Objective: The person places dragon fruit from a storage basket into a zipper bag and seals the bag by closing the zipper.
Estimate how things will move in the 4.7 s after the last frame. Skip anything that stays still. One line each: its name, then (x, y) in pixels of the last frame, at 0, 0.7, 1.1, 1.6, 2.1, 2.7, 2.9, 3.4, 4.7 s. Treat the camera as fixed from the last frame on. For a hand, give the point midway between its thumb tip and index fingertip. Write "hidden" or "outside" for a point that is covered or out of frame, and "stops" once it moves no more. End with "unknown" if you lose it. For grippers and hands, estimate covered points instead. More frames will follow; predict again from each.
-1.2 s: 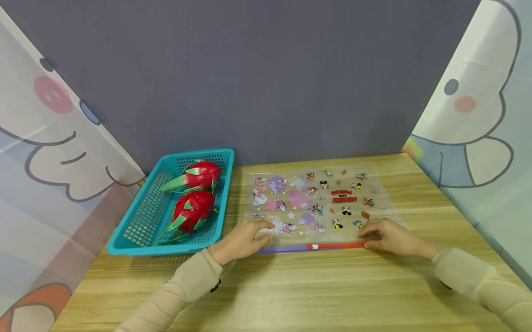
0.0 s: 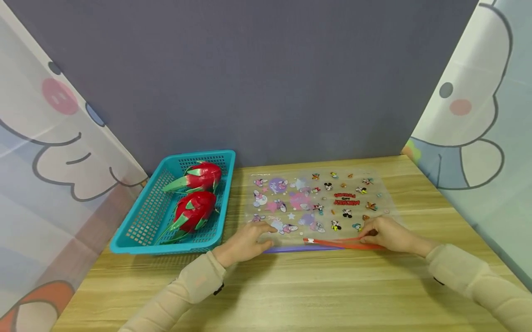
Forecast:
clear bag with red zipper: (350, 207) (344, 210) (334, 210) (332, 210) (326, 194) (319, 184) (318, 184) (318, 189) (320, 189)
left hand: (275, 241) (284, 218) (293, 208) (293, 206) (290, 204) (276, 205) (275, 203) (279, 203) (257, 220)
right hand: (362, 245) (335, 233) (315, 228) (312, 222) (342, 179) (345, 165) (345, 167) (331, 171) (331, 173)

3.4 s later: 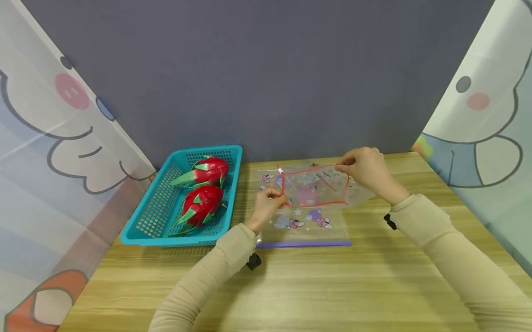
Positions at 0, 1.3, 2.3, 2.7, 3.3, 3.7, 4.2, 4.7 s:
red dragon fruit: (201, 204) (201, 204) (205, 202) (205, 202) (206, 203) (206, 203) (205, 191) (212, 180)
left hand: (286, 200) (263, 216) (199, 200) (200, 205) (201, 204) (200, 205) (200, 192) (207, 184)

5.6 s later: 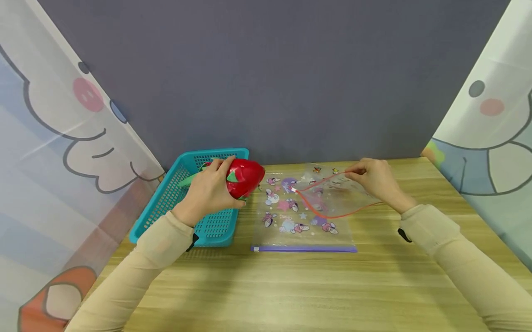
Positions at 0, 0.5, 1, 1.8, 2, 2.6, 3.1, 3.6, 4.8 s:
clear bag with red zipper: (337, 191) (337, 190) (336, 192) (339, 194) (339, 194) (338, 196) (339, 196) (339, 196) (316, 188)
red dragon fruit: (240, 179) (262, 182) (288, 194) (309, 202) (311, 203) (318, 216) (320, 217) (313, 202) (316, 194)
left hand: (237, 180) (260, 182) (287, 197) (310, 205) (311, 206) (318, 219) (320, 221) (313, 205) (318, 195)
right hand: (350, 175) (350, 175) (343, 177) (332, 184) (329, 184) (328, 182) (326, 184) (322, 185) (327, 178)

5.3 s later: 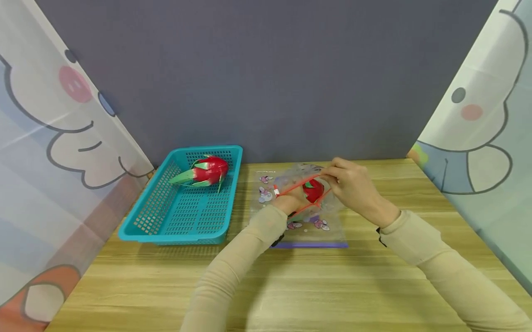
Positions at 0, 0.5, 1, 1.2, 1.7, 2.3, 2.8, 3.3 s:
clear bag with red zipper: (309, 186) (307, 194) (313, 201) (313, 201) (316, 200) (321, 193) (319, 196) (317, 196)
red dragon fruit: (311, 193) (309, 198) (309, 205) (309, 205) (311, 201) (317, 190) stops
left hand: (314, 195) (314, 197) (291, 212) (291, 217) (292, 204) (291, 180) stops
right hand: (323, 177) (322, 176) (323, 175) (323, 175) (330, 173) (347, 176) (352, 223) (340, 225)

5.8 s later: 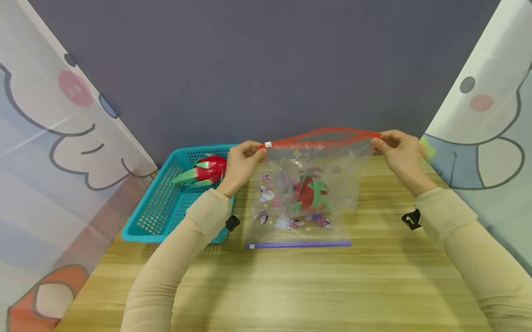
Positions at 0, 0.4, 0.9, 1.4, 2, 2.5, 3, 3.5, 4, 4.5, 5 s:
clear bag with red zipper: (319, 174) (321, 173) (322, 172) (322, 174) (325, 178) stops
left hand: (265, 149) (265, 146) (264, 149) (268, 150) (273, 150) (276, 151) (275, 151) (279, 153) stops
right hand: (375, 137) (382, 133) (382, 128) (381, 124) (282, 147) (276, 149) (275, 152) (279, 154) (283, 156) (291, 155) (295, 154)

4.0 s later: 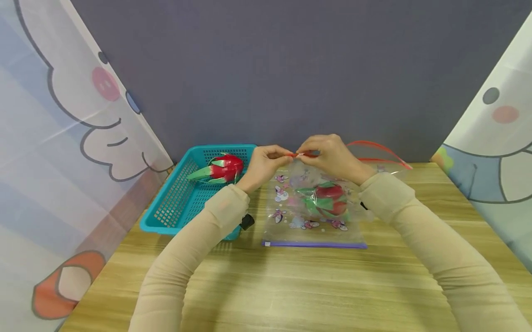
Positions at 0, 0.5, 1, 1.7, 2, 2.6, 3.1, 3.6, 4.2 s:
right hand: (298, 157) (306, 156) (310, 155) (315, 155) (318, 155) (323, 155) (329, 155) (336, 155) (344, 154)

